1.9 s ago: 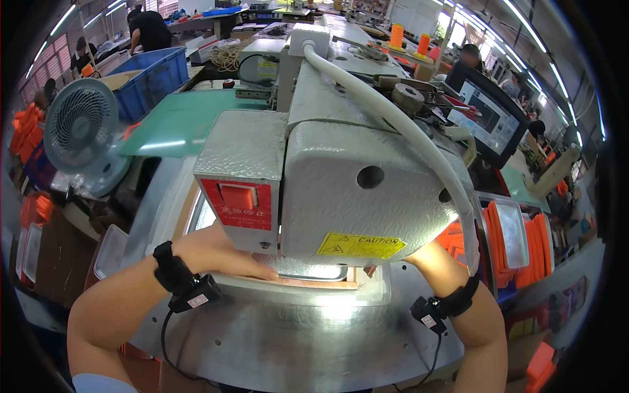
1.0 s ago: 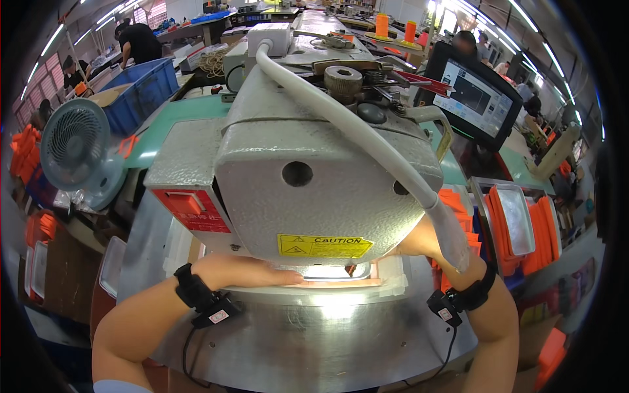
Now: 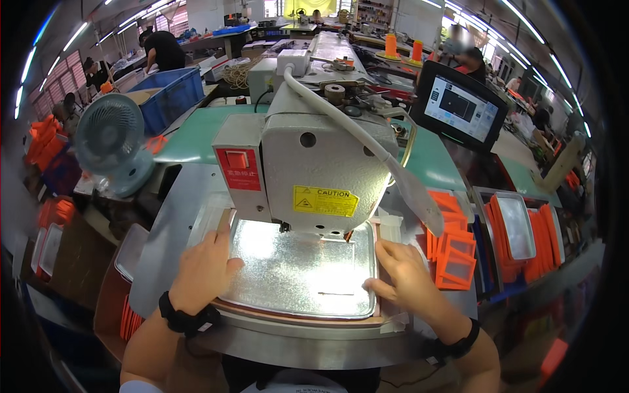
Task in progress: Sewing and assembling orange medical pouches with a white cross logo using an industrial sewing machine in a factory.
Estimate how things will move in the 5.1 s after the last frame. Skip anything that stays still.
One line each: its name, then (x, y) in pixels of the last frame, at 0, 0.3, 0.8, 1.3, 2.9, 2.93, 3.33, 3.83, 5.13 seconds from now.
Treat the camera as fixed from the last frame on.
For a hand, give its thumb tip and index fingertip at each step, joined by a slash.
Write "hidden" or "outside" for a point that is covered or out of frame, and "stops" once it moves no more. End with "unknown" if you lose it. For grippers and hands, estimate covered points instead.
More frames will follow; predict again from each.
orange pouch shell with silver lining: (298, 267) (274, 264) (223, 253) (132, 252) (183, 206) (176, 209) (166, 234) (163, 234) (132, 248)
left hand: (244, 264)/(235, 229) (199, 255)/(201, 229) (228, 303)/(212, 275) (125, 305)/(134, 279) (165, 264)/(169, 245) (164, 265)/(167, 247) (155, 281)/(155, 268) (151, 278)/(154, 266) (103, 261)/(104, 241)
right hand: (368, 286)/(379, 245) (347, 279)/(350, 259) (309, 278)/(305, 262) (343, 270)/(345, 268) (358, 231)/(361, 243) (356, 231)/(360, 244) outside/(290, 388) outside/(310, 390) outside

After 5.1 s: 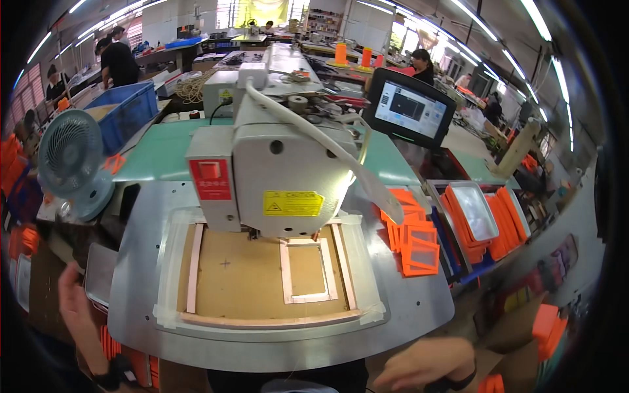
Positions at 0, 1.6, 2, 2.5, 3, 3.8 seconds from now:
orange-framed clear window pocket: (421, 250) (316, 266) (311, 271) stops
left hand: (77, 287)/(75, 266) (265, 297)/(282, 265) (270, 299)/(285, 268) (294, 297)/(296, 259) (295, 293)/(292, 260) (298, 304)/(316, 289)
right hand: (393, 388)/(386, 386) (319, 254)/(311, 235) (308, 255)/(302, 239) (303, 254)/(300, 245) (325, 264)/(322, 248) (326, 293)/(324, 250)

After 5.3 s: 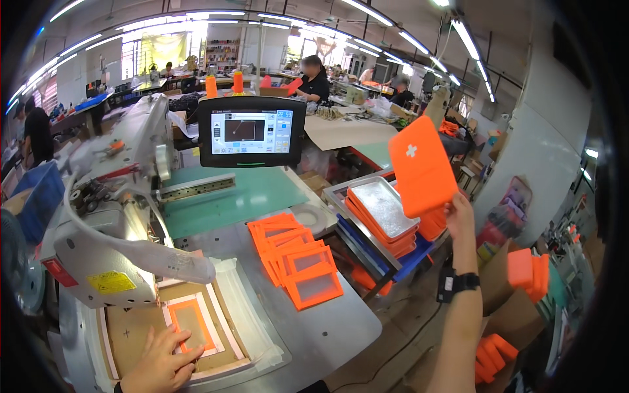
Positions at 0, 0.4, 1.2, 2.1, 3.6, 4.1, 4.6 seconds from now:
orange pouch shell with silver lining: (423, 167) (375, 293) (105, 370) (135, 345) (177, 331) (179, 331) (153, 339)
orange-framed clear window pocket: (191, 325) (175, 322) (175, 322) hidden hidden hidden hidden
left hand: (186, 365)/(197, 347) outside/(160, 362) (112, 382)/(107, 372) (141, 382)/(142, 371) (167, 385)/(150, 322) (171, 385)/(161, 326) (181, 379)/(182, 334)
right hand: (453, 193)/(451, 194) (479, 313)/(476, 306) (241, 364)/(231, 357) (250, 358)/(241, 351) (219, 315)/(215, 296) (234, 348)/(219, 303) (246, 345)/(220, 286)

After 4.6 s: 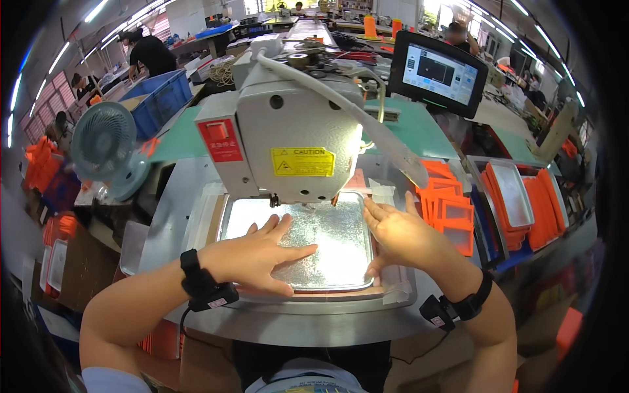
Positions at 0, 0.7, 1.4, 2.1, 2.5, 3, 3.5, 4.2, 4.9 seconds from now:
orange pouch shell with silver lining: (300, 243) (297, 246) (296, 243) (277, 244) (272, 233) (281, 224) (290, 227) (308, 229) (298, 243)
right hand: (372, 276)/(371, 210) (373, 282)/(369, 211) (374, 281)/(369, 211) (352, 284)/(350, 214) (344, 270)/(351, 219) (342, 245)/(338, 208) (348, 228)/(342, 193) (362, 232)/(348, 182) (359, 267)/(364, 211)

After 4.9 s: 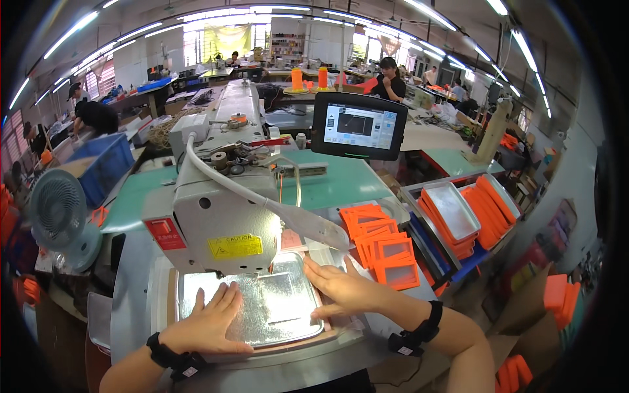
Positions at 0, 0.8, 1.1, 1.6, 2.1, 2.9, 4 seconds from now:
orange pouch shell with silver lining: (251, 303) (227, 312) (191, 311) (100, 320) (110, 298) (123, 285) (92, 330)
left hand: (252, 351)/(234, 292) (161, 320)/(148, 291) (200, 365)/(183, 336) (113, 371)/(114, 354) (117, 349)/(115, 329) (136, 335)/(126, 319) (85, 349)/(74, 344)
right hand: (312, 315)/(307, 264) (298, 309)/(302, 297) (271, 309)/(271, 300) (266, 336)/(261, 329) (282, 288)/(283, 287) (289, 278)/(291, 281) (304, 379)/(292, 373)

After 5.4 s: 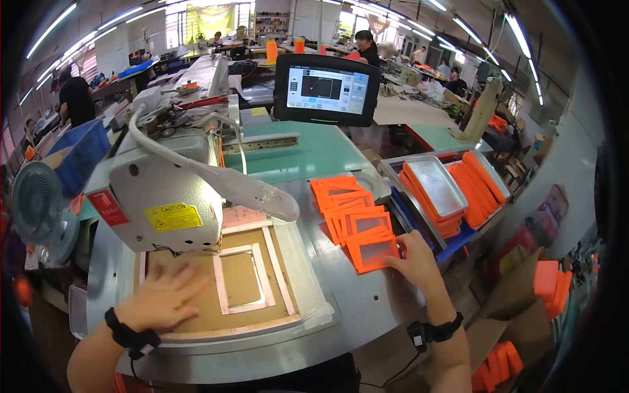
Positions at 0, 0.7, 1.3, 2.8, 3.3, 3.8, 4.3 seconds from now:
orange pouch shell with silver lining: (435, 186) (435, 186) (435, 186) (435, 186) (433, 184) (485, 149) outside
orange-framed clear window pocket: (372, 244) (262, 266) (253, 279) (236, 276) (238, 279) (237, 278) (202, 303)
left hand: (198, 314)/(202, 281) (207, 297)/(222, 272) (221, 298)/(231, 270) (209, 320)/(230, 308) (201, 319)/(225, 309) (209, 322)/(229, 306) outside/(164, 380)
right hand: (386, 261)/(397, 242) (270, 245)/(269, 239) (249, 260)/(253, 256) (353, 236)/(350, 216) (437, 212)/(440, 210) (527, 207)/(519, 198) (370, 360)/(382, 346)

